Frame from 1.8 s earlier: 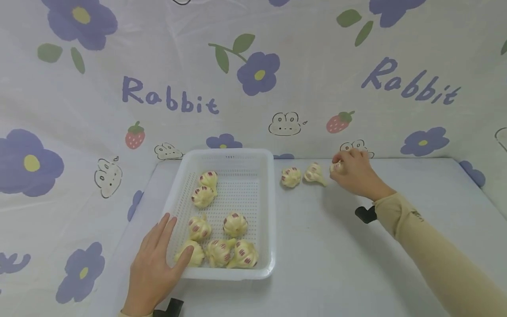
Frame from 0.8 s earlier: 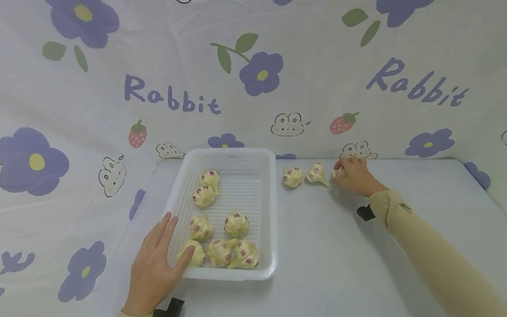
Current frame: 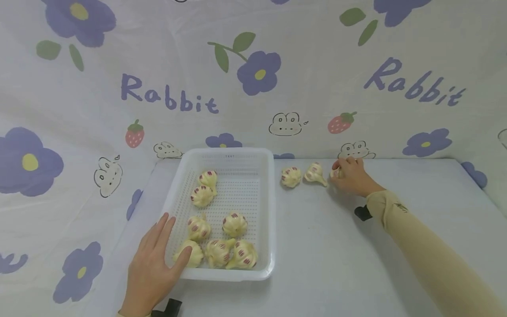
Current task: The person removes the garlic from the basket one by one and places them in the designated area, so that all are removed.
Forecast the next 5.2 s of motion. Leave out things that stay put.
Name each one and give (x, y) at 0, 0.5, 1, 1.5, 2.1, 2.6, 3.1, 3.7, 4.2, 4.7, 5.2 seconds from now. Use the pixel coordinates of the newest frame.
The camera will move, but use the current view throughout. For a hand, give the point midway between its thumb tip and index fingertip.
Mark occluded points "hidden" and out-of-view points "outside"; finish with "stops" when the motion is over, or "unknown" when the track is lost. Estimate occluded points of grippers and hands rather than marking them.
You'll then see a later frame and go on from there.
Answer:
right hand: (329, 173) (330, 172) (332, 161) (328, 158) (305, 158) (276, 161) (252, 164) (236, 165) (224, 165) (211, 165) (207, 168)

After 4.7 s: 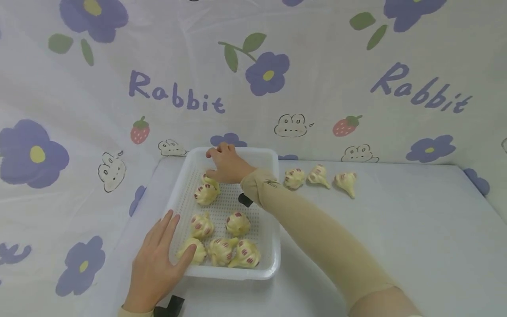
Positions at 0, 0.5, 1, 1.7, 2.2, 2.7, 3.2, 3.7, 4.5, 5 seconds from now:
cream garlic bulb with purple spots: (211, 180) (211, 180) (210, 179) (211, 178) (214, 177) (216, 177) (215, 174) (214, 172) (213, 172) (224, 176)
right hand: (216, 164) (212, 167) (211, 170) (214, 177) (219, 180) (223, 180) (218, 178) (216, 173) (217, 174) (230, 177)

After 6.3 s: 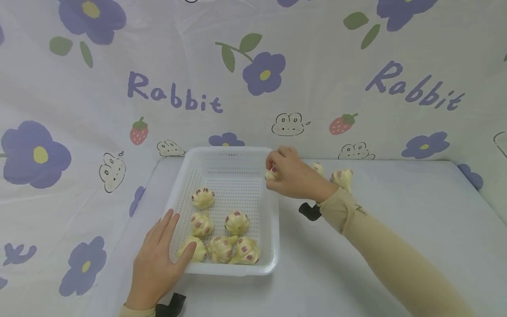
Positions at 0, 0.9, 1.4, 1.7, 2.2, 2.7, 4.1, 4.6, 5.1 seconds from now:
cream garlic bulb with purple spots: (274, 174) (289, 187) (290, 197) stops
right hand: (274, 175) (287, 185) (287, 196) (287, 199) (287, 197) (288, 194) (271, 175) (245, 173) (229, 174)

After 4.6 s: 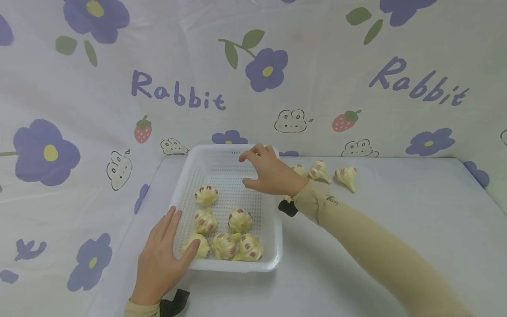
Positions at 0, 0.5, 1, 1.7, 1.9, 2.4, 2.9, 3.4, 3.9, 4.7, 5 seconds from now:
cream garlic bulb with purple spots: (207, 195) (207, 195) (207, 195) (207, 195) (207, 195) (204, 195) (204, 194) (205, 193) (206, 190) (205, 186) (211, 186)
right hand: (248, 171) (232, 172) (212, 179) (204, 186) (205, 188) (205, 188) (208, 194) (211, 199) (212, 194) (210, 187) (215, 187)

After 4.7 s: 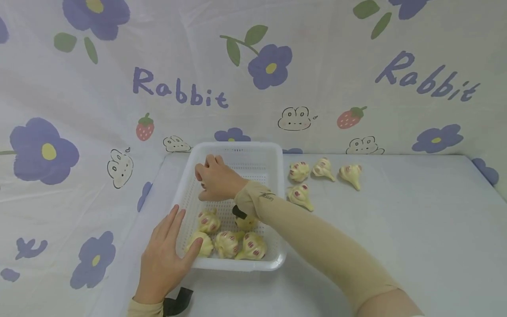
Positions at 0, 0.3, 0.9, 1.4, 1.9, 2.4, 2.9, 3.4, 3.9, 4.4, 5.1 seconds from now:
cream garlic bulb with purple spots: (208, 184) (214, 184) (232, 186) (259, 177) (282, 177) (302, 178) (326, 179) (330, 186) (326, 194) stops
right hand: (213, 185) (218, 185) (236, 187) (258, 180) (279, 178) (298, 180) (320, 180) (321, 185) (318, 193) stops

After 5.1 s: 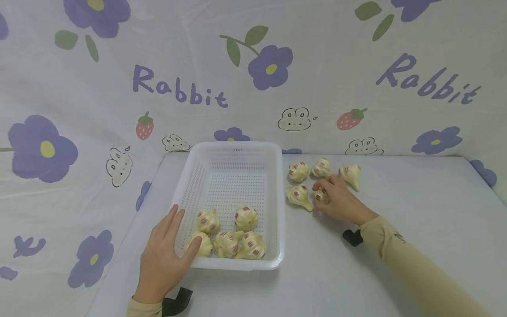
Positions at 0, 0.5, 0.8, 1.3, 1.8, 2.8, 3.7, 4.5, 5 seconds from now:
right hand: (314, 195) (316, 189) (321, 182) (321, 177) (300, 182) (261, 198) (246, 207) (245, 213) (243, 214)

